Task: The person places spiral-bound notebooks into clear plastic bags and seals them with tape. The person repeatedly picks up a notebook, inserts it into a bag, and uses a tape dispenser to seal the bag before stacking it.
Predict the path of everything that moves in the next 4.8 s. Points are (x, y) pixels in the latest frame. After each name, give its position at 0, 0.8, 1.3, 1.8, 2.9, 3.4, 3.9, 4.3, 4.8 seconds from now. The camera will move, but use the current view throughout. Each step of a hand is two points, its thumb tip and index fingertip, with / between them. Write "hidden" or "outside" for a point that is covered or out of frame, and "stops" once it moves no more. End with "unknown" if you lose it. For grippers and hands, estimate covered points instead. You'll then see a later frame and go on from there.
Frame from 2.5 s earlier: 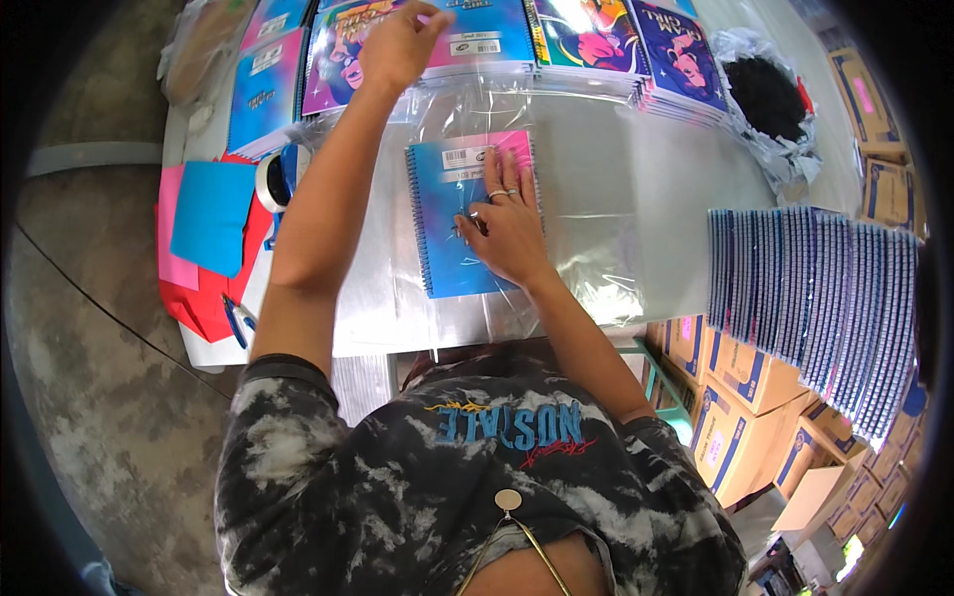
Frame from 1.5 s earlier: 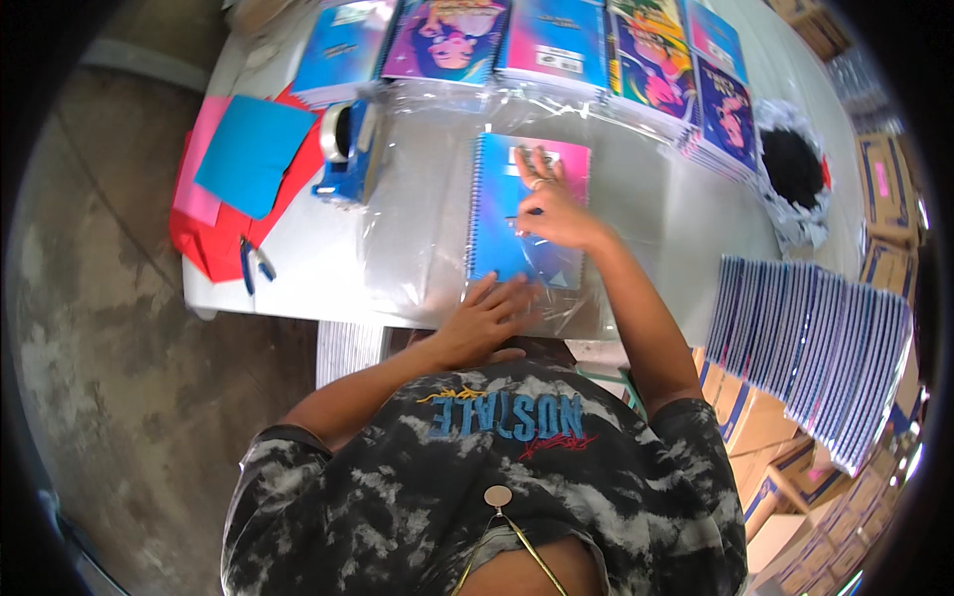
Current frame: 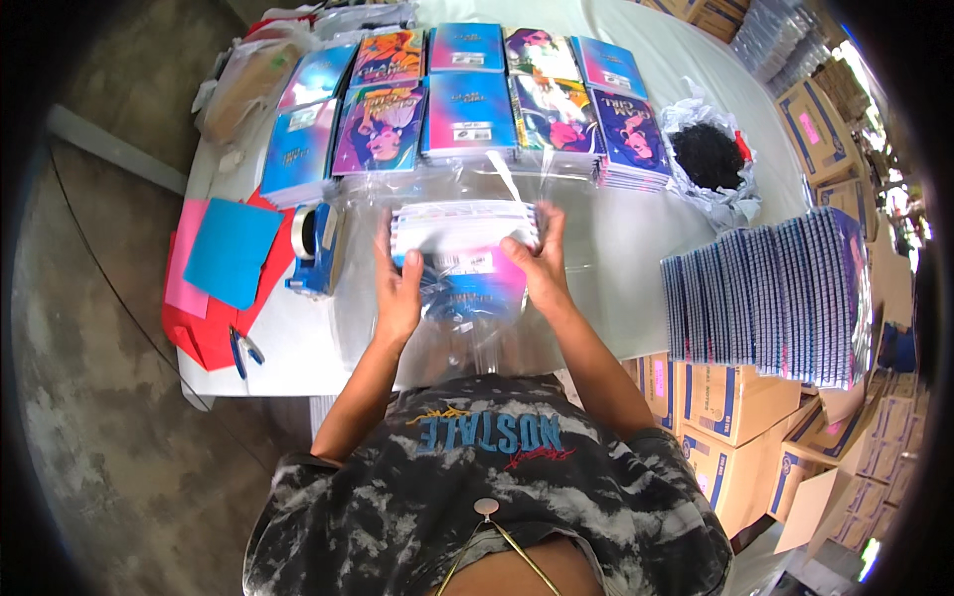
bundle of spiral notebooks: (465, 253) (467, 234) (465, 232) (459, 234) (448, 208) (465, 249) (459, 243) (464, 242) (472, 243)
clear plastic wrapper: (465, 261) (461, 246) (461, 244) (465, 241) (441, 201) (462, 230) (458, 240) (461, 230) (470, 234)
left hand: (423, 245)/(393, 214) (443, 189)/(402, 134) (415, 277)/(427, 254) (293, 289)/(307, 295) (422, 276)/(438, 251) (332, 152)/(331, 152) (415, 255)/(398, 231) (483, 260)/(451, 217) (465, 218)/(462, 191)
right hand: (505, 239)/(526, 202) (469, 255)/(460, 223) (481, 245)/(476, 245) (491, 238)/(491, 247) (504, 222)/(522, 153) (536, 126)/(524, 134) (445, 252)/(435, 212) (494, 256)/(498, 219) (474, 252)/(467, 229)

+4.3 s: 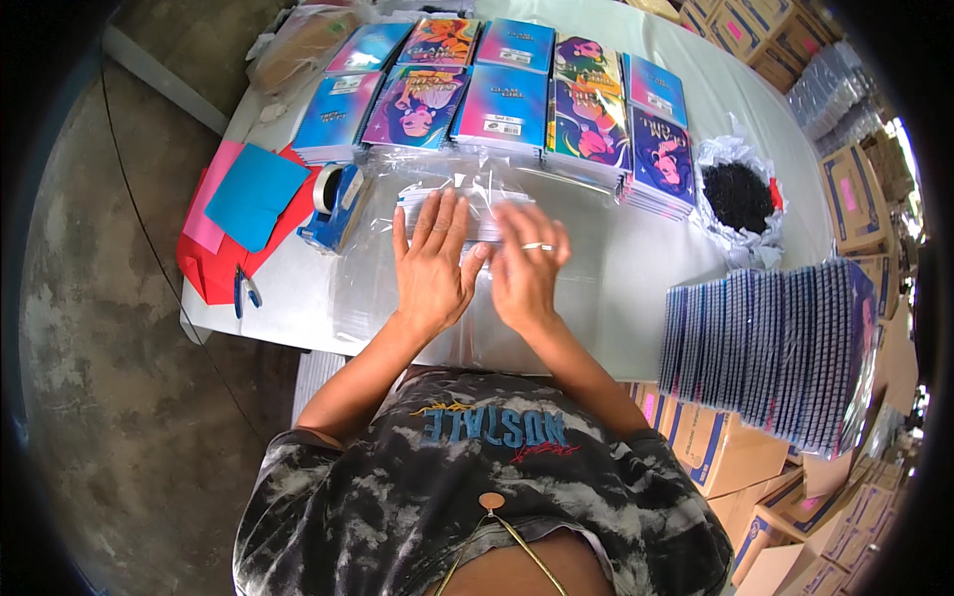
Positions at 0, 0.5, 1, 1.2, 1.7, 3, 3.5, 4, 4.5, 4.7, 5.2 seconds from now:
bundle of spiral notebooks: (467, 223) (475, 227) (462, 228) (467, 226) (463, 225) (543, 252) (891, 386) (887, 353) stops
clear plastic wrapper: (467, 212) (475, 218) (463, 231) (466, 231) (462, 232) (532, 246) (890, 375) hidden hidden hidden hidden
left hand: (481, 244)/(459, 197) (472, 201)/(476, 176) (310, 205)/(298, 202) (317, 211)/(321, 223) (280, 228)/(283, 237) (472, 253)/(463, 186) (833, 347)/(893, 299) (654, 73)/(660, 28) (290, 76)/(292, 50) (284, 81)/(288, 51) (268, 94)/(267, 80)
right hand: (495, 244)/(505, 208) (476, 237)/(472, 212) (483, 246)/(476, 249) (485, 244)/(482, 250) (480, 244)/(480, 251) (577, 303)/(601, 224) (836, 463)/(875, 454) (662, 372)/(689, 351) (549, 318)/(582, 303) (556, 330)/(586, 311) (563, 332)/(589, 314)

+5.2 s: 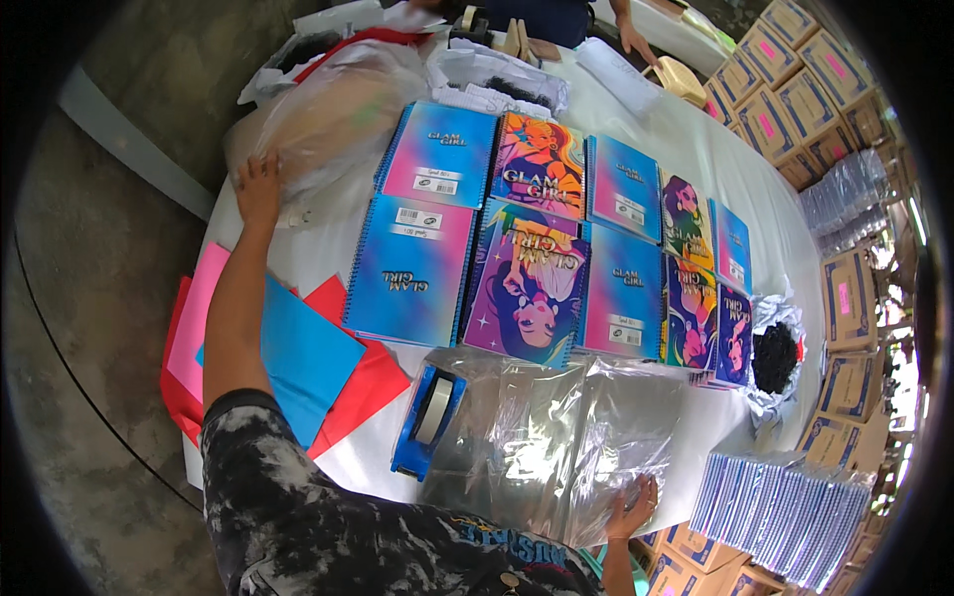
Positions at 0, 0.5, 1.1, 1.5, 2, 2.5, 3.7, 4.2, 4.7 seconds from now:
blue tape dispenser: (429, 422) (429, 422) (429, 422) (429, 422) (429, 422) (429, 422) (429, 422) (430, 431) (401, 455)
translucent beige plastic bag: (328, 127) (292, 168) (285, 181) (273, 201) stops
pile of red, pink and blue sheets: (286, 361) (286, 361) (286, 361) (286, 361) (274, 366) (254, 380) (233, 380) (235, 399) (235, 399)
left hand: (270, 173)/(270, 151) (225, 236)/(219, 215) (270, 258)/(250, 194) (286, 247)/(288, 208) (375, 381)/(361, 345) (369, 391)/(347, 356) (266, 371)/(239, 358) (418, 443)/(365, 421) (502, 451)/(482, 421)
right hand: (623, 495)/(645, 478) (620, 492)/(641, 475) (620, 486)/(642, 472) (629, 484)/(647, 470) (495, 458)/(492, 430) (605, 492)/(610, 474) (648, 475)/(651, 466) (587, 485)/(610, 450) (556, 494)/(573, 456)

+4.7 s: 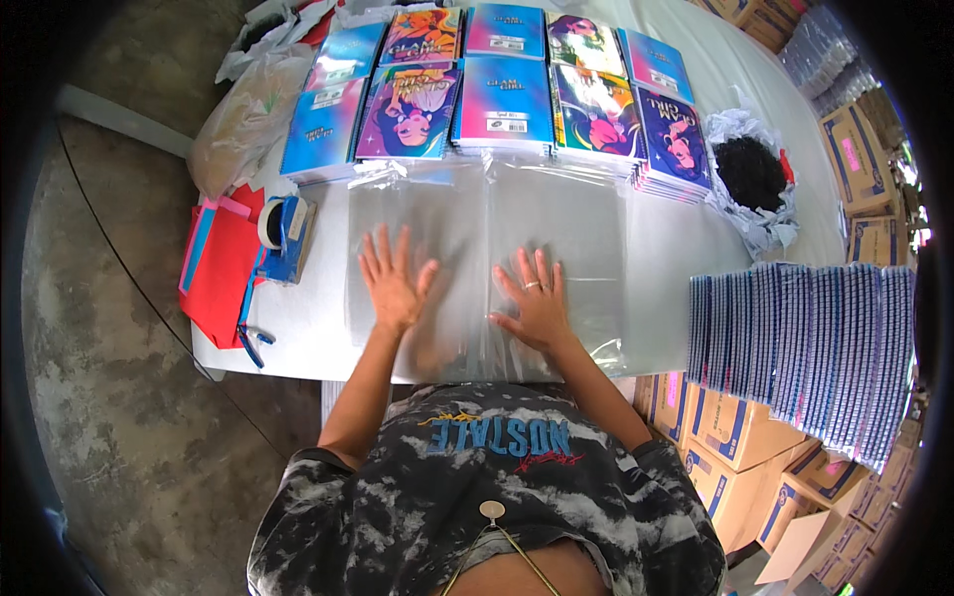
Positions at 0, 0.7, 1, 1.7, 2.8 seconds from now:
purple-pink Glam Girl notebook: (405, 110) (402, 115) (366, 72) (461, 265) (461, 265)
dark purple Glam Girl notebook: (675, 140) (673, 141) (682, 66) (499, 237) hidden
green-yellow Glam Girl notebook: (598, 112) (598, 112) (598, 112) (598, 112) (476, 230)
left hand: (422, 263)/(394, 231) (450, 124)/(422, 89) (348, 88)/(345, 84) (404, 217)/(423, 186) (299, 125)/(280, 118)
right hand: (494, 316)/(503, 269) (680, 147)/(712, 152) (696, 99)/(702, 92) (582, 182)/(574, 167) (513, 223)/(498, 206)

